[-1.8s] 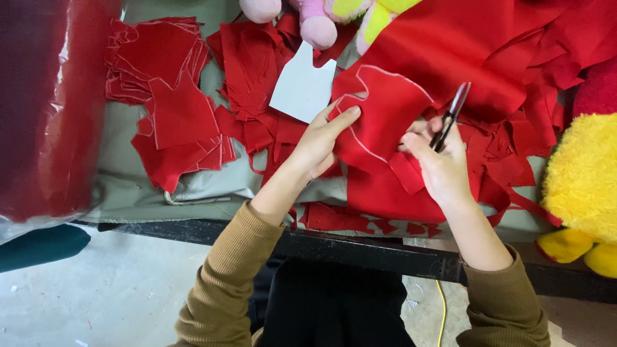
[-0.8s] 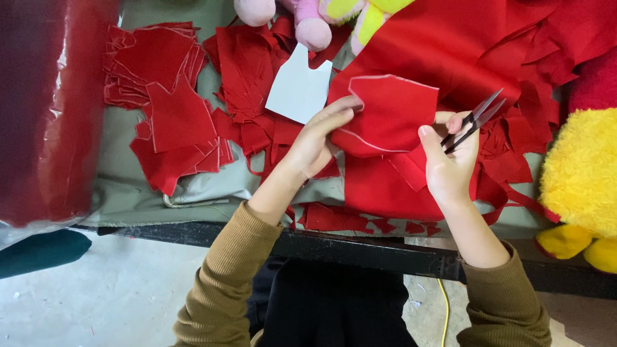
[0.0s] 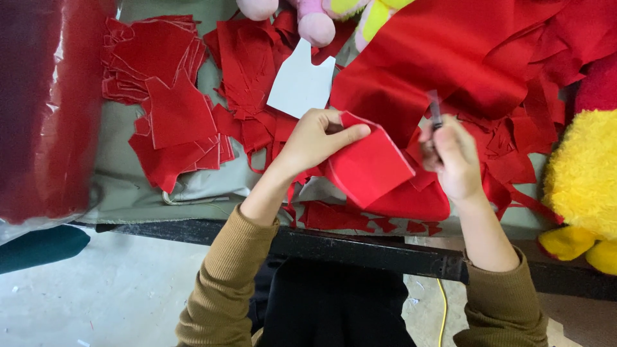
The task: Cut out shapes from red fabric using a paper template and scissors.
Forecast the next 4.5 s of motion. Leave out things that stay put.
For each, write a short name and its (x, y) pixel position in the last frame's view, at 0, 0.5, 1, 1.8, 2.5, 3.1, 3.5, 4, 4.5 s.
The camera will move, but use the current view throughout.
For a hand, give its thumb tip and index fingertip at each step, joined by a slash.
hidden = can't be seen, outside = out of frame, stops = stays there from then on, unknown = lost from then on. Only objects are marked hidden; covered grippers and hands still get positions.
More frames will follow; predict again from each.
red fabric piece with chalk outline: (371, 162) (366, 174) (366, 180) (367, 183) (382, 136) (367, 136) (355, 118) (350, 113) (359, 122)
black-handled thread snips: (436, 120) (393, 149) (390, 151) (390, 153) (423, 127) (410, 135) (400, 136) (390, 139) (395, 139)
left hand: (369, 130)/(368, 129) (373, 143)/(372, 140) (376, 150)/(374, 148) (377, 152)/(376, 149) (398, 177)/(385, 185) (402, 143)/(378, 133) (377, 127)/(369, 126) (373, 128)/(364, 124) (382, 135)/(378, 134)
right hand: (441, 127)/(421, 138) (396, 149)/(402, 175) (393, 153)/(398, 174) (388, 154)/(397, 172) (408, 134)/(409, 135) (394, 145)/(405, 152) (394, 148)/(385, 144) (381, 153)/(376, 141) (391, 151)/(383, 145)

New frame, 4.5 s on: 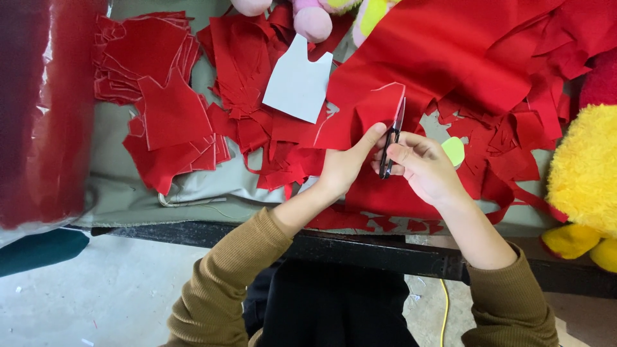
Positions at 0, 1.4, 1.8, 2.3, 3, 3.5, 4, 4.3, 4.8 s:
red fabric piece with chalk outline: (357, 120) (358, 123) (359, 124) (360, 123) (354, 120) (355, 117) (370, 124) (372, 125) (375, 128)
black-handled thread snips: (393, 136) (394, 139) (394, 139) (396, 139) (401, 135) (400, 131) (405, 130) stops
left hand: (380, 132)/(376, 131) (381, 130)/(382, 138) (383, 130)/(381, 133) (385, 130)/(381, 130) (378, 125)/(373, 119) (379, 125)/(370, 115) (396, 135)/(384, 123) (398, 138)/(385, 127) (400, 137)/(387, 128)
right hand: (390, 149)/(381, 142) (391, 146)/(383, 148) (390, 146)/(384, 150) (390, 146)/(384, 150) (397, 140)/(387, 142) (392, 140)/(386, 127) (399, 140)/(395, 125) stops

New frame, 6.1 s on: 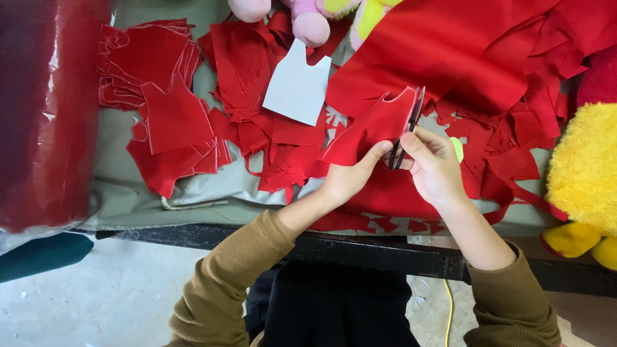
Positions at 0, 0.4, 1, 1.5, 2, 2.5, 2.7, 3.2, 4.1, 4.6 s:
red fabric piece with chalk outline: (370, 127) (371, 128) (372, 130) (373, 130) (374, 130) (366, 120) (371, 124) (378, 100) (370, 139) (385, 97)
black-handled thread snips: (410, 129) (410, 129) (410, 131) (410, 131) (412, 130) (425, 119) (416, 122) (436, 116) (445, 115) (457, 114)
left hand: (395, 137)/(384, 132) (399, 142)/(387, 137) (398, 141)/(387, 142) (398, 142)/(390, 144) (401, 142)/(392, 141) (392, 130)/(379, 122) (400, 135)/(385, 118) (359, 108)/(360, 97) (373, 138)/(369, 106) (306, 87)/(370, 87)
right hand: (403, 134)/(393, 134) (403, 136)/(394, 136) (405, 139)/(396, 132) (405, 139)/(398, 131) (406, 136)/(398, 129) (418, 125)/(408, 114) (403, 126)/(399, 119) (420, 119)/(414, 123) (411, 132)/(425, 131) (420, 125)/(435, 128)

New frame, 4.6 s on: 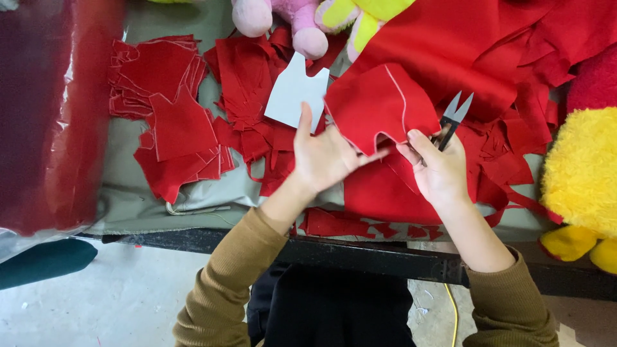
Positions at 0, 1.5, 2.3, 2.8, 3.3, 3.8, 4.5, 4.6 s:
red fabric piece with chalk outline: (381, 108) (351, 110) stops
black-handled thread snips: (449, 123) (395, 140) stops
left hand: (305, 99)/(365, 99) (370, 135)/(358, 123) (368, 137)/(354, 122) (370, 138)/(361, 124) (371, 139)/(365, 130) stops
right hand: (414, 135)/(429, 137) (397, 144)/(385, 155) stops

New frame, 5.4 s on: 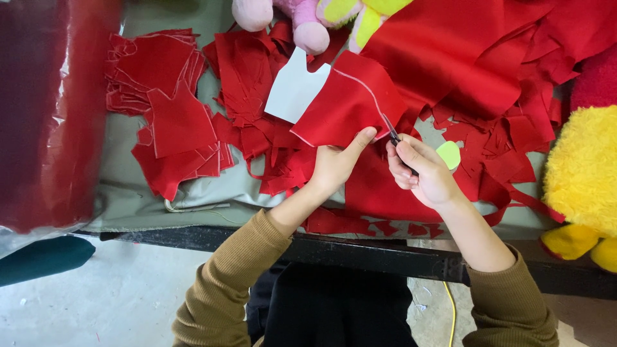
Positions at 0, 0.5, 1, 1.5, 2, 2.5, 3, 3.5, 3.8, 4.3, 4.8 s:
red fabric piece with chalk outline: (351, 103) (352, 104) (352, 105) (353, 105) (353, 105) (354, 106) (343, 100) (362, 113) (365, 120) stops
left hand: (368, 139)/(363, 135) (371, 138)/(366, 134) (369, 141)/(361, 131) (369, 140)/(361, 130) (369, 138)/(363, 130) (371, 137)/(366, 133) (369, 128)/(361, 122) (389, 139)/(371, 129) (390, 146)/(372, 132) (389, 153)/(370, 139) (392, 150)/(371, 138)
right hand: (400, 143)/(389, 153) (399, 144)/(391, 155) (399, 143)/(394, 156) (399, 143)/(394, 155) (400, 142)/(395, 156) (399, 142)/(397, 158) (402, 144)/(394, 158) (405, 140)/(396, 154) (405, 142)/(407, 159) stops

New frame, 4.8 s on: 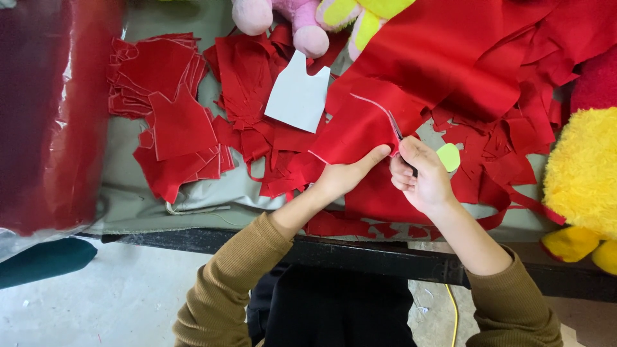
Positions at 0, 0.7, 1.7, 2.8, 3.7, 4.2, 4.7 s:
black-handled thread snips: (400, 139) (402, 137) (402, 137) (402, 137) (385, 140) stops
left hand: (391, 152)/(370, 140) (395, 156)/(377, 141) (391, 160)/(377, 143) (391, 163)/(379, 149) (381, 134)/(362, 117) (383, 131)/(361, 119) (383, 129)/(364, 121)
right hand: (405, 141)/(408, 159) (405, 139)/(404, 156) (405, 141)/(401, 155) (407, 139)/(405, 160) (389, 147)/(384, 156) (391, 145)/(388, 162) (390, 145)/(389, 163)

